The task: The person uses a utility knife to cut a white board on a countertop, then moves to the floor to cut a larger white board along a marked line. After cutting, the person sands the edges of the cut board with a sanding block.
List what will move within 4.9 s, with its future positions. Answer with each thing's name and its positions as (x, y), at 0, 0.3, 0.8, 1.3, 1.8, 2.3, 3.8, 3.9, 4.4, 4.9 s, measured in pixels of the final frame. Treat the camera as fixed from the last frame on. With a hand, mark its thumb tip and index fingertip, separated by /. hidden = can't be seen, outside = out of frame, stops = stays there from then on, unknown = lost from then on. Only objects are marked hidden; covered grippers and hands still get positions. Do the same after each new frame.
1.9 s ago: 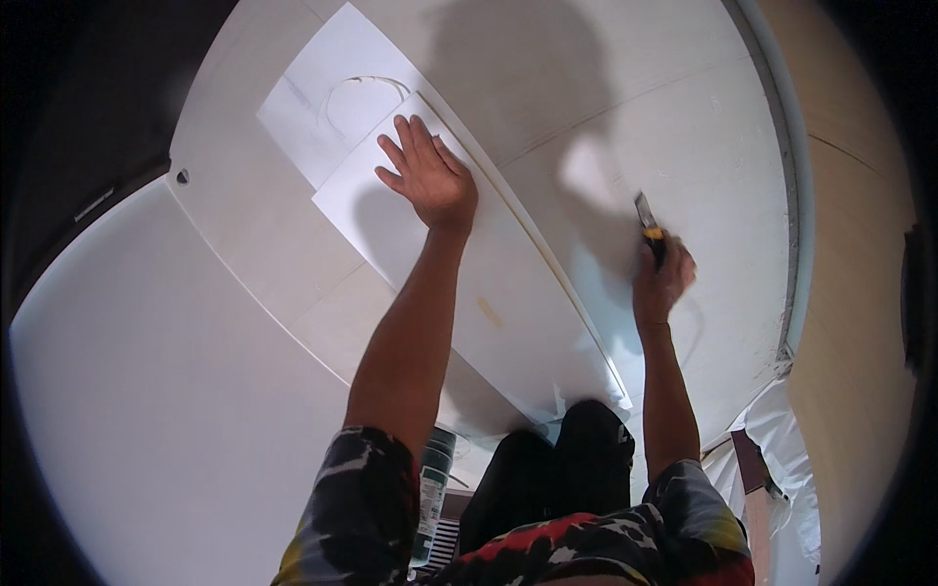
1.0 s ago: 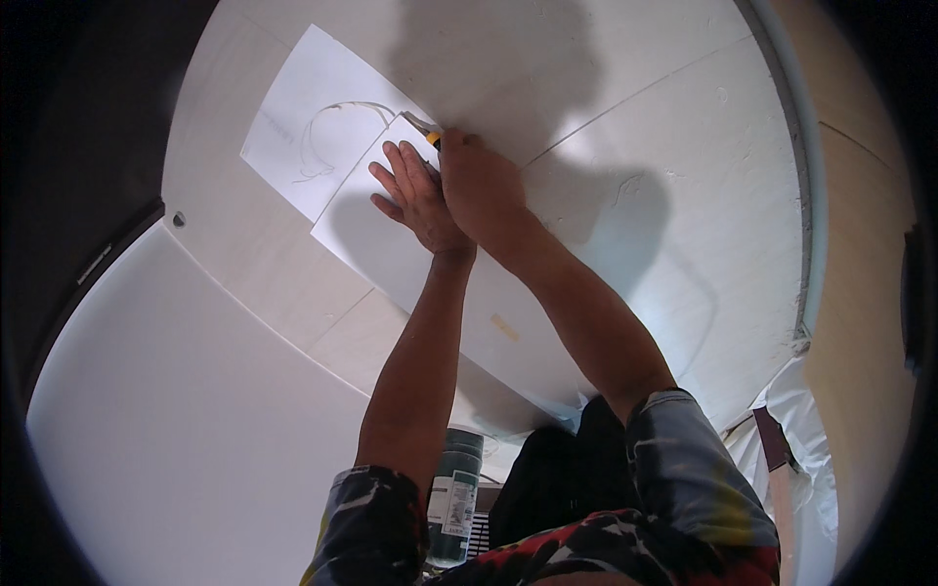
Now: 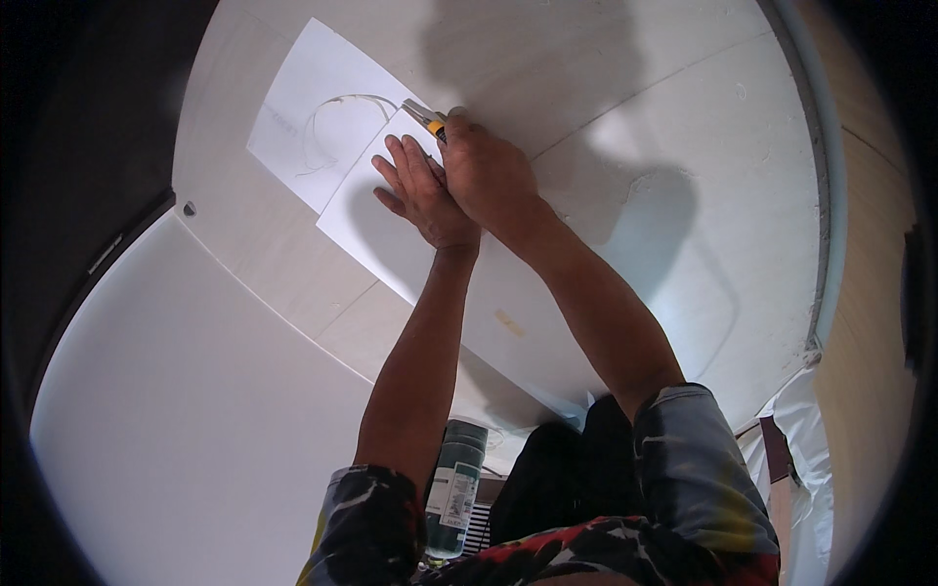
yellow and black utility knife: (437, 127) (430, 127) (490, 188) (432, 128) (429, 129) (508, 211) (533, 194) (562, 207) (643, 269) (634, 263)
left hand: (439, 160)/(403, 141) (446, 160)/(403, 143) (436, 163)/(404, 141) (448, 159)/(406, 140) (455, 160)/(404, 141) (433, 168)/(404, 142) (436, 170)/(409, 139) (436, 169)/(411, 138) (440, 154)/(409, 124) (454, 179)/(419, 156)
right hand: (444, 147)/(461, 139) (443, 146)/(455, 140) (498, 203)/(509, 201) (442, 149)/(458, 145) (439, 150)/(454, 145) (513, 222)/(525, 219) (528, 209)/(537, 204) (550, 225)/(561, 218) (620, 269)/(629, 271) (613, 264)/(619, 268)

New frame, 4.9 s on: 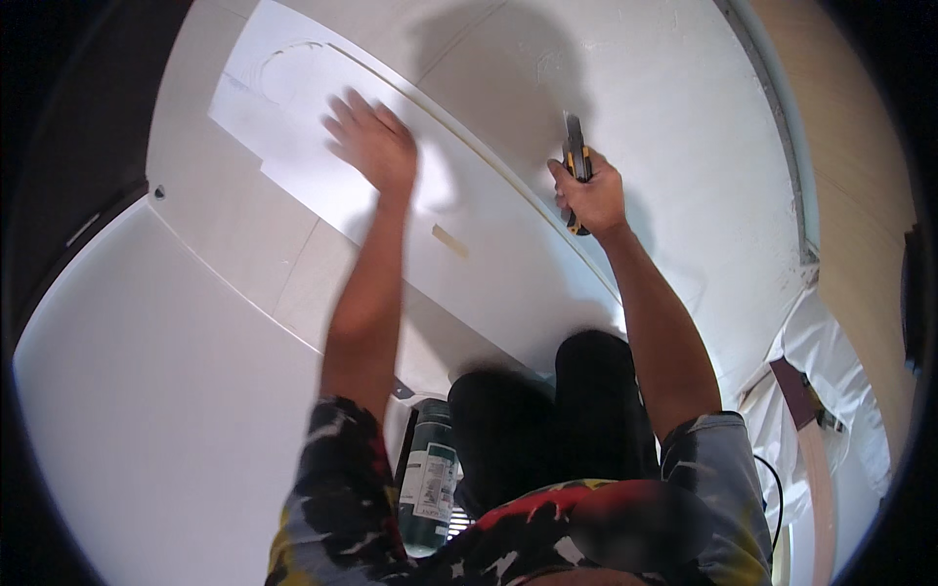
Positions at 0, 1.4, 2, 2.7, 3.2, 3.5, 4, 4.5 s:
yellow and black utility knife: (577, 166) (474, 146) (440, 106) (524, 189) (443, 110) (446, 115) (540, 191) (455, 122)
left hand: (380, 106)/(349, 91) (486, 194)/(455, 173) stops
right hand: (554, 169)/(563, 175) (487, 164)/(497, 155) (442, 122)/(461, 120) (532, 209)/(540, 201) (448, 128)/(467, 125) (455, 134)/(471, 129) (540, 206)/(552, 202) (464, 143)/(479, 137)

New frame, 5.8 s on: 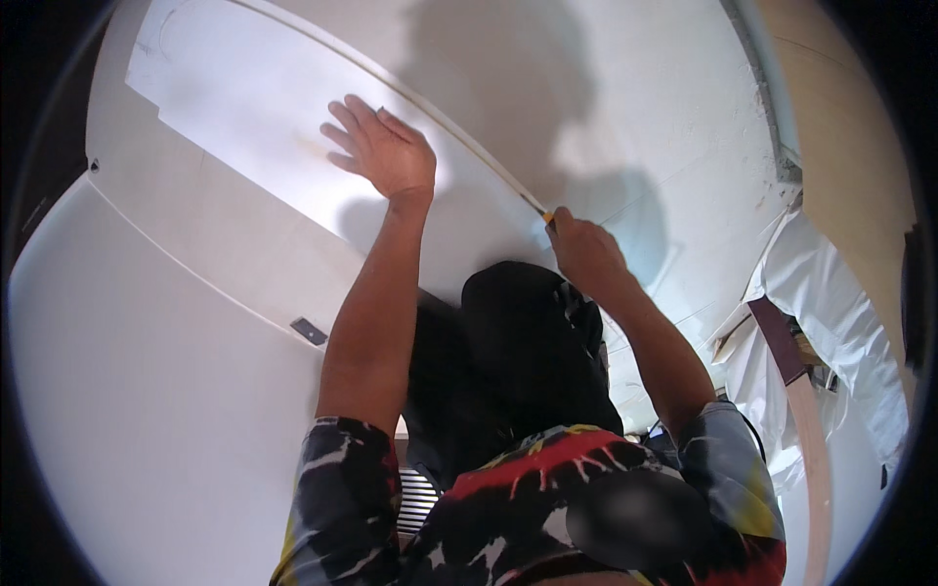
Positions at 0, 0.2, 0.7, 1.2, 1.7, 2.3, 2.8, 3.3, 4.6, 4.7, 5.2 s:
yellow and black utility knife: (548, 217) (477, 138) (491, 149) (583, 224) (452, 111) (510, 164) (536, 151) (516, 165) (525, 178) (521, 176) (576, 245)
left hand: (387, 114)/(351, 100) (389, 114)/(353, 98) (390, 107)/(355, 91) (417, 135)/(378, 119) (440, 150)/(397, 135) (437, 144)/(396, 131) (474, 166)/(429, 155) stops
right hand: (548, 224)/(561, 223) (481, 152)/(496, 154) (497, 161)/(509, 158) (571, 231)/(583, 231) (456, 120)/(470, 115) (519, 177)/(528, 174) (541, 168)/(551, 164) (519, 178)/(528, 176) (529, 190)/(539, 186) (527, 190)/(536, 189) (575, 250)/(582, 246)

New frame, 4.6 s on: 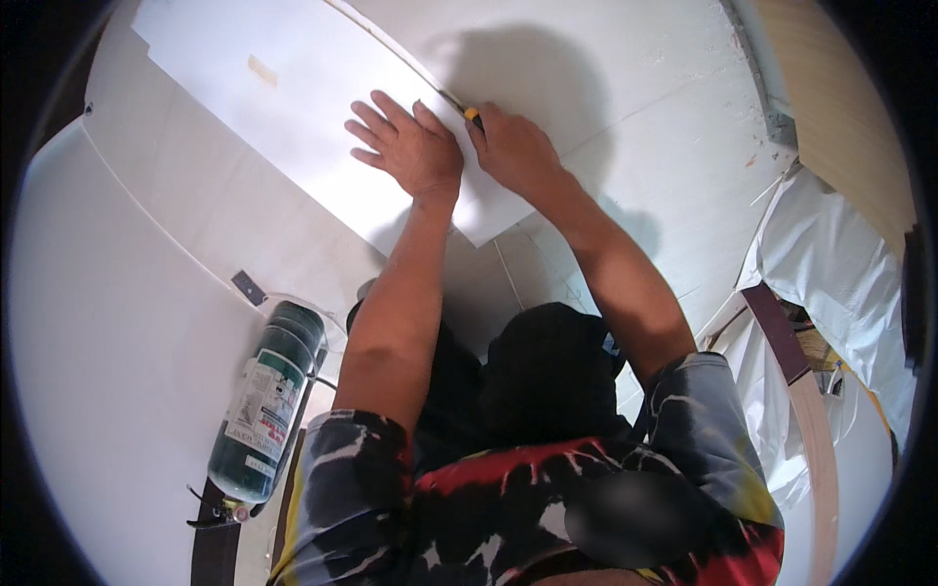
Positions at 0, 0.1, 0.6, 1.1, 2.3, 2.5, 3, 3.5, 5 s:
yellow and black utility knife: (471, 114) (467, 112) (534, 198) (501, 143) (479, 121) (482, 137) (534, 200) (515, 169) (558, 79)
right hand: (474, 125)/(488, 126) (472, 126)/(486, 129) (531, 201)/(542, 201) (502, 155)/(517, 157) (480, 135)/(496, 137) (491, 149)/(502, 152) (536, 213)/(549, 215) (517, 181)/(530, 184) (548, 108)/(559, 97)

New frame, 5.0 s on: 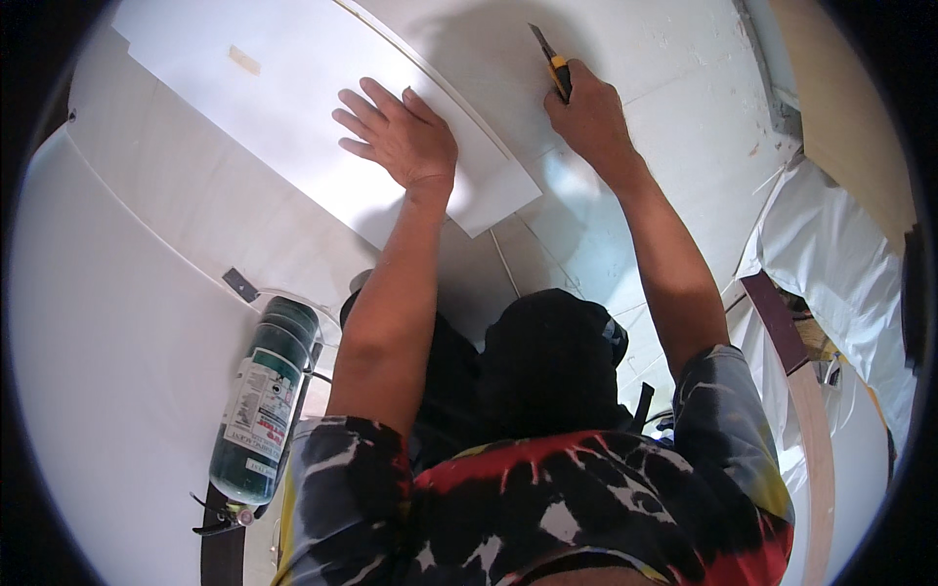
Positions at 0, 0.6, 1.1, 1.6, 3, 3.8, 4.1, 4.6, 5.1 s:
yellow and black utility knife: (558, 64) outside (405, 28) (398, 43) (508, 31) (546, 64) outside outside outside
left hand: (410, 97)/(363, 85) (417, 106)/(368, 92) (408, 107)/(376, 87) (409, 106)/(374, 84) (409, 108)/(374, 88) outside outside outside outside
right hand: (548, 94)/(559, 83) outside (407, 42)/(425, 41) (412, 63)/(428, 60) (497, 45)/(520, 32) (531, 64)/(550, 52) outside outside outside

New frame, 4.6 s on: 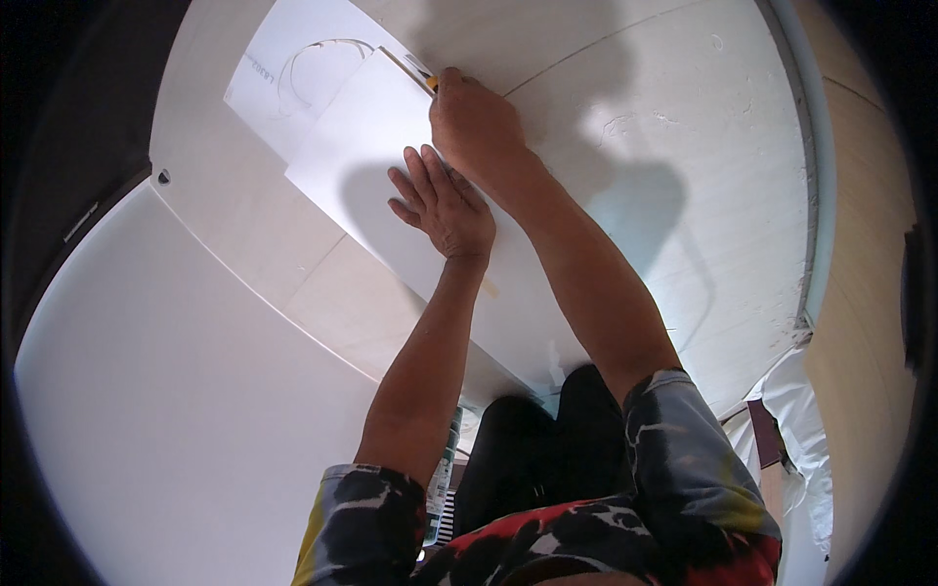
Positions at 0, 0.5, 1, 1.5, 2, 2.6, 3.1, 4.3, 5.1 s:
yellow and black utility knife: (432, 82) (406, 71) (406, 71) (426, 83) (498, 163) (568, 253) (538, 201) (610, 319) (577, 261)
right hand: (439, 101)/(453, 97) (419, 99)/(430, 85) (416, 88)/(426, 80) (437, 110)/(445, 103) (510, 184)/(514, 178) (567, 264)/(578, 266) (541, 214)/(550, 215) (611, 323)/(620, 325) (576, 268)/(589, 267)

